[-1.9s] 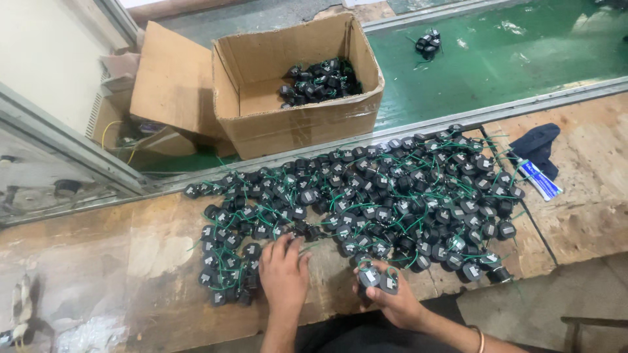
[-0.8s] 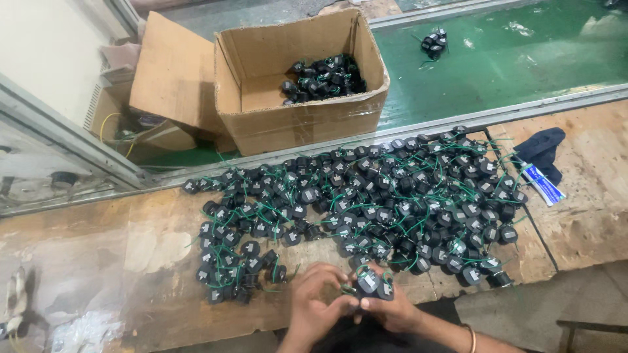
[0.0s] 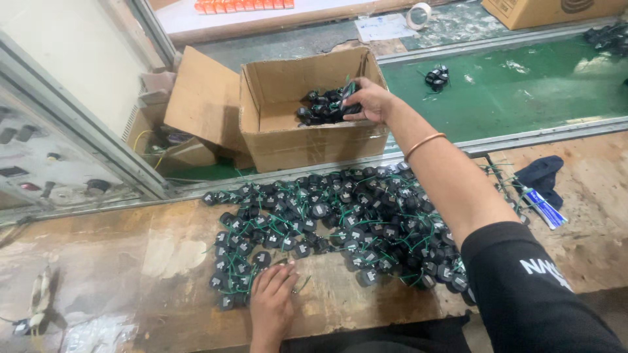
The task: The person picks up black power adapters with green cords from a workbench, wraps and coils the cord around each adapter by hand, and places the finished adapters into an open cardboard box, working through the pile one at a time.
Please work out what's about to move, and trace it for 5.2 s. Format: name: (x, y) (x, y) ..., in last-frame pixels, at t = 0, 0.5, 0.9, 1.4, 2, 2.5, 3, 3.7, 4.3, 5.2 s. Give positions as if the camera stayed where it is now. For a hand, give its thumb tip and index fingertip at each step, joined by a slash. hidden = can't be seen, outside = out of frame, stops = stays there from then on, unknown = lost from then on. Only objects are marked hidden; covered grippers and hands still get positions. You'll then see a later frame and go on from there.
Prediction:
black adapter with green cord: (297, 279) (310, 270) (321, 262) (364, 290) (359, 300) (368, 306) (360, 313) hidden hidden hidden
left hand: (286, 289)/(295, 274) (280, 302)/(292, 286) (325, 274)/(325, 267) (354, 298)/(352, 290) (360, 286)/(345, 288) (296, 236)/(293, 225) (287, 218)/(286, 217) (357, 280)/(356, 277) (364, 308)/(351, 297) (289, 235)/(294, 223)
right hand: (343, 100)/(342, 85) (383, 281)/(384, 279) (365, 311)/(362, 265) (368, 303)/(361, 280) (360, 307)/(360, 268) (354, 316)/(353, 300) (355, 323)/(345, 312) (355, 310)/(350, 290) (352, 323)/(350, 308) (358, 324)/(344, 320)

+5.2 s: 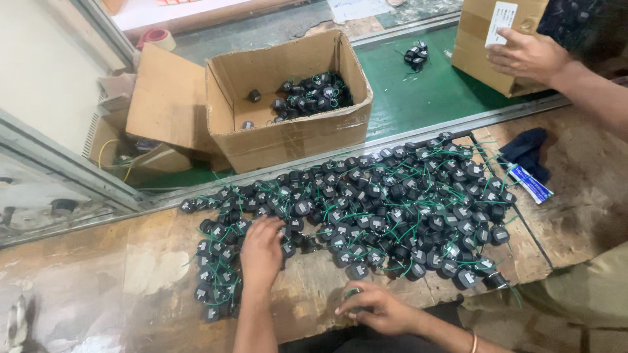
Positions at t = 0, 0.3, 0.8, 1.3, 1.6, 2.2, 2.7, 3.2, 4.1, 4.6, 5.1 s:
black adapter with green cord: (355, 300) (368, 288) (376, 285) (371, 288) (370, 287) (369, 286) (368, 285) hidden hidden hidden hidden
black adapter with green cord: hidden hidden hidden (290, 252) (362, 293) (377, 297) (385, 290) (382, 297) hidden hidden hidden
black adapter with green cord: hidden hidden hidden hidden hidden hidden (291, 248) (361, 288) hidden hidden hidden
left hand: (277, 233)/(281, 221) (262, 231)/(265, 216) (259, 238)/(259, 231) (289, 257)/(288, 251) (346, 276)/(354, 271) (293, 237)/(274, 227) (304, 246)/(301, 247) (356, 288)/(347, 281) (289, 245)/(282, 238) (282, 247)/(281, 246) (347, 288)/(349, 277)
right hand: (354, 316)/(340, 313) (360, 302)/(354, 302) (364, 294)/(361, 294) (359, 305)/(354, 276) (360, 309)/(356, 278) (353, 313)/(363, 298) (363, 304)/(356, 274) (361, 303)/(362, 280) (300, 94)/(297, 80) (358, 272)/(339, 243) (354, 308)/(349, 283)

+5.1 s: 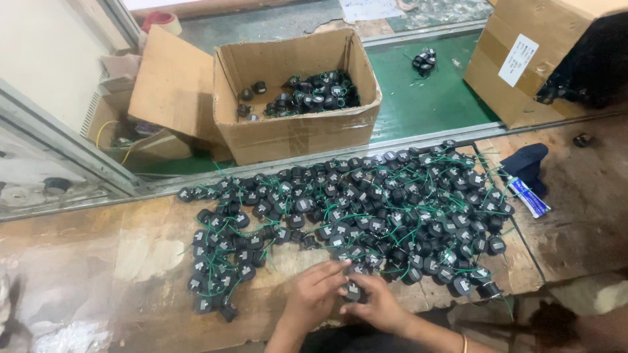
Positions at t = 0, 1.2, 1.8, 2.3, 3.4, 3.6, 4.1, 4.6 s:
black adapter with green cord: hidden hidden hidden (283, 242) (354, 296) stops
left hand: (340, 287)/(343, 277) (336, 266)/(322, 257) (309, 253)/(307, 245) (298, 253)/(297, 236) (349, 284)/(337, 278) (306, 229)/(290, 215) (274, 223)/(278, 207) (248, 213)/(246, 204)
right hand: (345, 308)/(342, 283) (342, 299)/(348, 283) (341, 300)/(342, 288) (347, 300)/(347, 276) (343, 304)/(346, 286) (342, 300)/(343, 277) stops

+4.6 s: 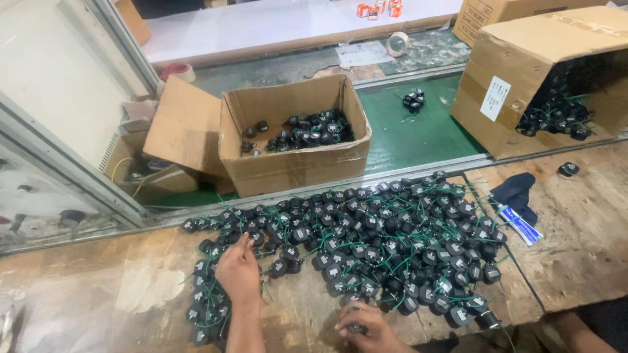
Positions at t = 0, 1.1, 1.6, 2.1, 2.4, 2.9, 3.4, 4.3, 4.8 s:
black adapter with green cord: (255, 240) (352, 325) (356, 320) (356, 313) (351, 314) (345, 298) hidden hidden hidden
left hand: (249, 245)/(247, 235) (342, 325)/(342, 317) (348, 321)/(337, 310) (356, 313)/(345, 295) (340, 318)/(331, 312) (315, 320)/(302, 313) (297, 298)/(293, 294) (263, 325)/(257, 319) (229, 288)/(209, 280)
right hand: (341, 333)/(342, 328) (342, 327)/(340, 308) (341, 325)/(342, 308) (345, 316)/(344, 298) (340, 325)/(345, 305) (334, 314)/(341, 287) (327, 122)/(327, 99) (337, 340)/(331, 334) (325, 344)/(321, 340)

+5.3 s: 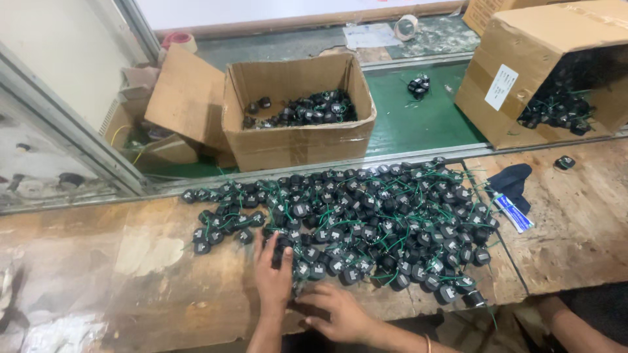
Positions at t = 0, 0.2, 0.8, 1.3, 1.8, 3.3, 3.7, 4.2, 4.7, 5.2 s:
black adapter with green cord: hidden (294, 293) (290, 299) (285, 297) (336, 309) (338, 306) hidden hidden hidden hidden
black adapter with green cord: hidden hidden hidden hidden hidden (260, 306) (326, 298) (323, 308) (330, 304) (334, 298)
left hand: (288, 252)/(275, 237) (263, 277)/(264, 259) (272, 293)/(274, 278) (276, 298)/(270, 285) (334, 305)/(322, 297) (267, 298)/(258, 289) (320, 291)/(325, 282) (323, 302)/(312, 297) (272, 277)/(275, 259) (259, 281)/(251, 271)
right hand: (310, 323)/(300, 301) (312, 315)/(304, 289) (323, 327)/(318, 318) (326, 323)/(313, 288) (326, 306)/(327, 290) (326, 323)/(318, 292) (324, 314)/(316, 282) (318, 315)/(319, 301) (323, 315)/(314, 287) (323, 307)/(317, 289)

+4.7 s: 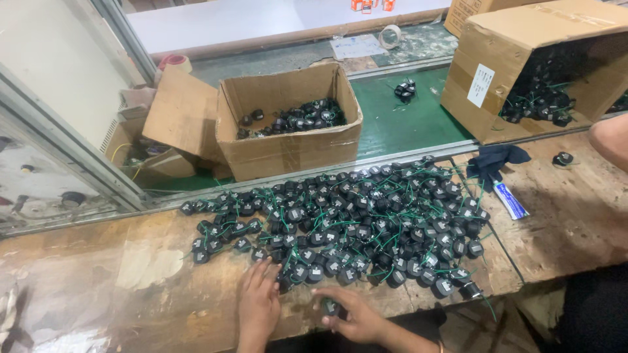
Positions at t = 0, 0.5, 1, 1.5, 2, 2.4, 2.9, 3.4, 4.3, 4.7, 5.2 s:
black adapter with green cord: hidden (254, 290) (331, 308) (344, 306) (341, 299) (348, 300) (345, 311) (328, 296) hidden hidden hidden
black adapter with green cord: hidden (286, 288) (288, 289) (291, 290) (321, 296) (332, 294) (329, 314) (314, 296) hidden hidden hidden
black adapter with green cord: hidden hidden hidden hidden hidden hidden hidden hidden hidden (285, 277) (283, 292)
left hand: (274, 285)/(275, 267) (261, 290)/(253, 280) (327, 309)/(325, 300) (295, 298)/(286, 283) (309, 290)/(311, 283) (330, 288)/(331, 268) (329, 301)/(315, 299) (319, 296)/(299, 293) (292, 283)/(288, 269) (300, 299)/(297, 286) (278, 304)/(281, 298)
right hand: (325, 319)/(315, 292) (325, 311)/(318, 294) (327, 324)/(326, 299) (323, 323)/(331, 308) (325, 311)/(321, 278) (332, 313)/(330, 287) (329, 326)/(325, 302) (311, 312)/(306, 293) (280, 136)/(278, 129) (324, 333)/(312, 327) (331, 317)/(325, 313)

